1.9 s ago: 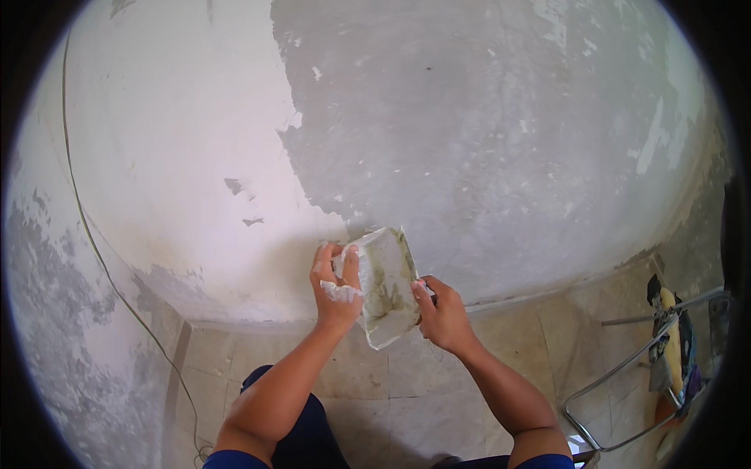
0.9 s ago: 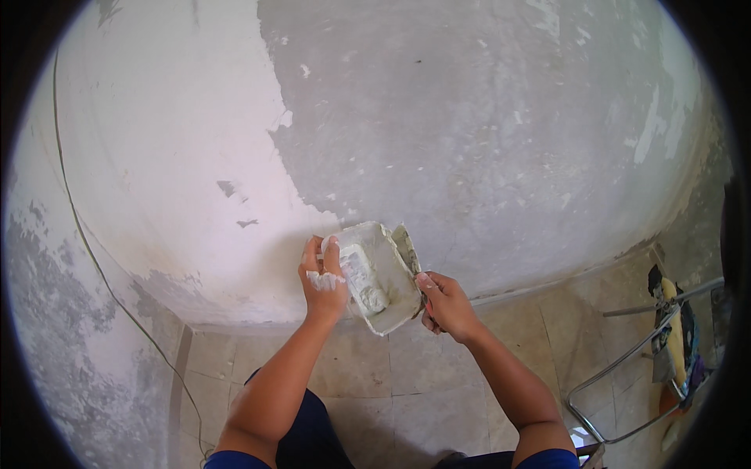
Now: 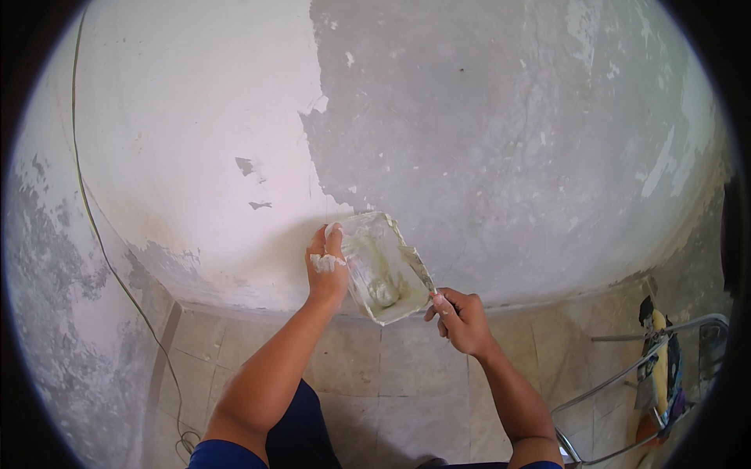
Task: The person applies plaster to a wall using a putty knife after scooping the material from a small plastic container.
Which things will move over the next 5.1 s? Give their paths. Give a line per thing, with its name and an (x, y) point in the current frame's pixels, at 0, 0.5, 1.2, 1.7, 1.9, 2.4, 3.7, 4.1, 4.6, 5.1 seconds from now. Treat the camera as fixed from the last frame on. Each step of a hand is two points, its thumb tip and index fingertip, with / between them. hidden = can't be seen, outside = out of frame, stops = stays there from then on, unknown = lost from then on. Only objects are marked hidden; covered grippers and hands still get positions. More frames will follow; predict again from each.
small plastic plaster container: (383, 267) (378, 264) (375, 264) (393, 272) (400, 289) (410, 285) (402, 286) (395, 286) (393, 282) (386, 282)
putty knife with red and black handle: (429, 286) (429, 288) (448, 281) (434, 288) (438, 284) (516, 225) (504, 175) (464, 256) (488, 224) (456, 259)
left hand: (337, 225)/(345, 227) (333, 226)/(343, 229) (337, 229)/(340, 228) (358, 242)/(359, 241) (368, 255)/(369, 252) (371, 245)/(374, 243) (358, 236)/(368, 241) (355, 236)/(367, 237) (351, 232)/(364, 237) (349, 235)/(360, 236)
right hand: (438, 295)/(428, 302) (434, 294)/(431, 298) (452, 291)/(448, 299) (441, 293)/(429, 306) (446, 286)/(431, 302) (514, 246)/(502, 231) (486, 210)/(510, 176) (454, 292)/(467, 260) (467, 259)/(491, 228) (444, 293)/(458, 261)

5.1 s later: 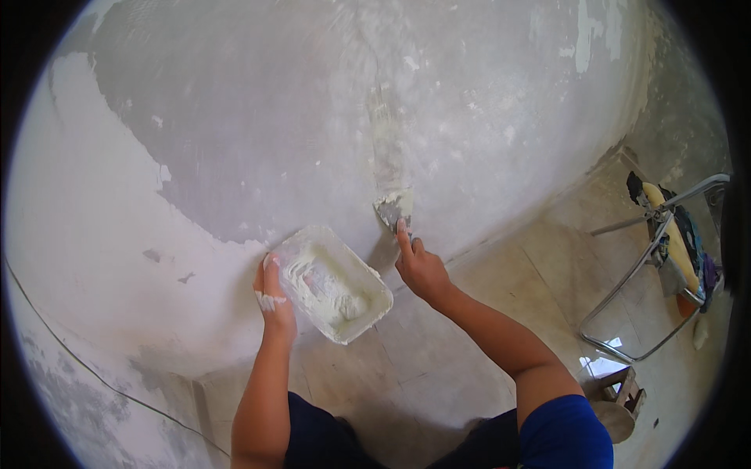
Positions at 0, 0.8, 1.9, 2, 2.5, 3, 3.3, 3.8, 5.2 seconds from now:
small plastic plaster container: (329, 285) (329, 285) (329, 285) (325, 287) (321, 288) (319, 297) (332, 299) stops
putty knife with red and black handle: (399, 224) (411, 240) (403, 276) (399, 287) (401, 300) (399, 293) (403, 280) (392, 251) (375, 267)
right hand: (404, 262)/(401, 227) (419, 270)/(412, 238) (425, 286)/(406, 293) (419, 293)/(405, 307) (417, 298)/(406, 317) (414, 289)/(402, 309) (416, 273)/(404, 293) (402, 252)/(390, 274) (381, 275)/(378, 277)

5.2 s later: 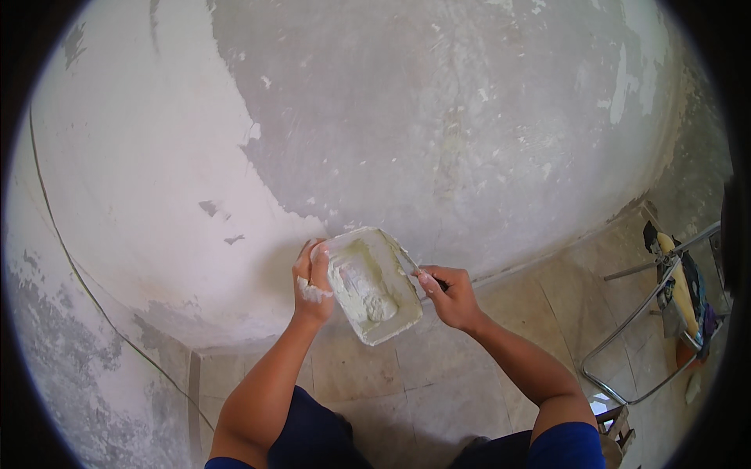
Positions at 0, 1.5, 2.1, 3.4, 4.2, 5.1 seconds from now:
small plastic plaster container: (372, 285) (365, 279) (368, 276) (377, 275) (393, 282) (353, 264)
putty knife with red and black handle: (414, 269) (403, 273) (407, 266) (408, 266) (414, 249) (425, 277)
left hand: (323, 249)/(334, 251) (318, 249)/(327, 253) (321, 247)/(327, 253) (332, 246)/(339, 254) (350, 250)/(346, 247) (305, 245)/(313, 239)
right hand: (420, 276)/(414, 279) (409, 274)/(421, 295) (415, 270)/(420, 293) (417, 268)/(428, 288) (422, 256)/(433, 276) (430, 283)/(433, 300)

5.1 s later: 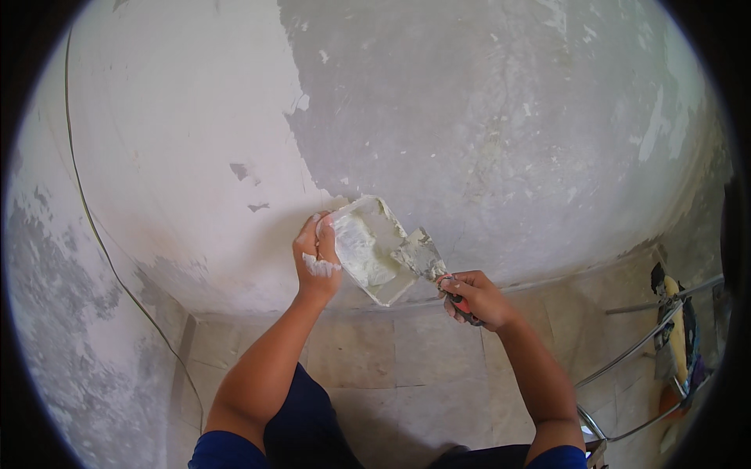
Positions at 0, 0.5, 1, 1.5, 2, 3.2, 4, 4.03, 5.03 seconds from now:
small plastic plaster container: (372, 250) (393, 275) (394, 288) (395, 290) (394, 291) (386, 290) (388, 292) (388, 293) (394, 290)
putty knife with red and black handle: (439, 274) (430, 264) (480, 254) (453, 251) (441, 278) (476, 250) (465, 293) (466, 294) (456, 303)
left hand: (328, 223)/(336, 218) (365, 243)/(368, 235) (369, 248)/(371, 242) (373, 250)/(373, 246) (378, 252)/(378, 247) (368, 250)/(366, 250) stops
right hand: (444, 281)/(443, 298) (441, 267)/(431, 280) (481, 264)/(463, 265) (444, 262)/(459, 260) (439, 290)/(453, 287) (473, 260)/(472, 266) (462, 305)/(470, 310) (464, 306)/(471, 311) (460, 316)/(468, 331)

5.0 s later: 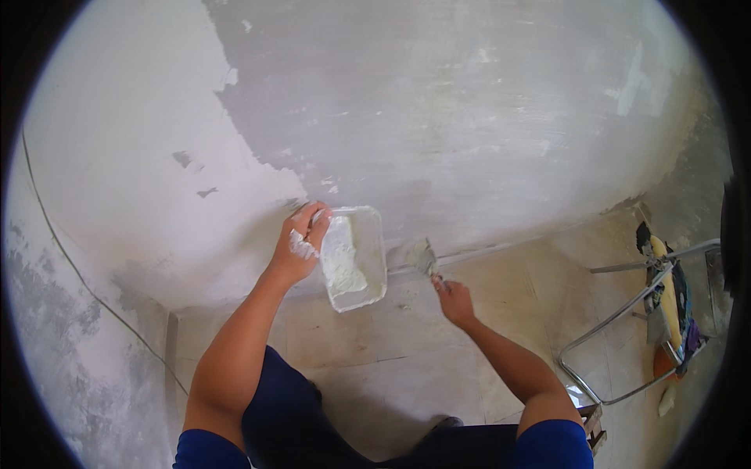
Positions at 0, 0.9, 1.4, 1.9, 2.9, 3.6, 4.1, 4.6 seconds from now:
small plastic plaster container: (352, 258) (350, 234) (356, 229) (355, 233) (353, 234) (348, 230) (353, 241) (355, 245)
putty knife with red and black handle: (428, 267) (380, 258) (361, 287) (393, 247) (398, 257) (403, 263) (466, 200) (457, 206)
left hand: (325, 217)/(324, 215) (314, 196)/(319, 188) (326, 200)/(329, 193) (308, 195)/(318, 190) (316, 195)/(324, 189) (302, 194)/(311, 188) (313, 199)/(322, 194) (317, 200)/(326, 200)
right hand: (434, 281)/(444, 296) (392, 284)/(397, 278) (371, 285)/(362, 301) (408, 272)/(405, 253) (422, 277)/(415, 256) (426, 270)/(416, 277) (478, 217)/(466, 224) (468, 225)/(474, 209)

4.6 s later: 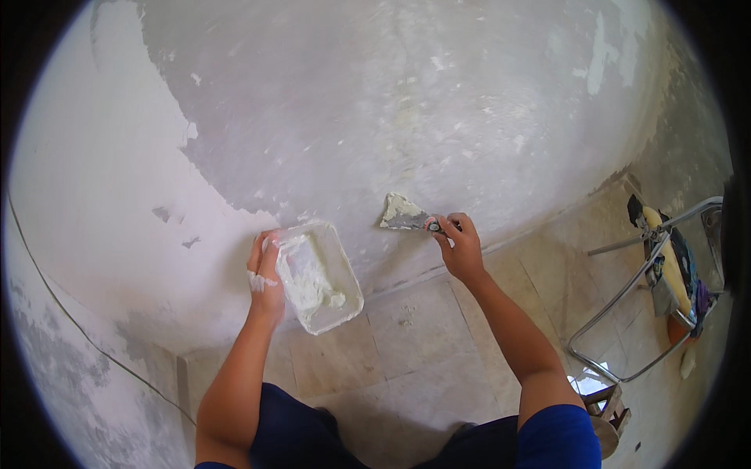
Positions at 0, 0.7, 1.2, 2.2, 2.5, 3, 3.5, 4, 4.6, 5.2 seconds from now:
putty knife with red and black handle: (421, 220) (435, 228) (420, 210) (425, 197) (405, 202) (409, 238) (428, 265) (406, 246) (425, 274) (405, 242)
right hand: (436, 237)/(439, 220) (448, 244)/(448, 228) (430, 217)/(422, 235) (431, 223)/(437, 203) (404, 224)/(411, 220) (408, 250)/(410, 267) (430, 275)/(436, 291) (406, 252)/(411, 270) (427, 281)/(437, 291) (405, 250)/(413, 274)

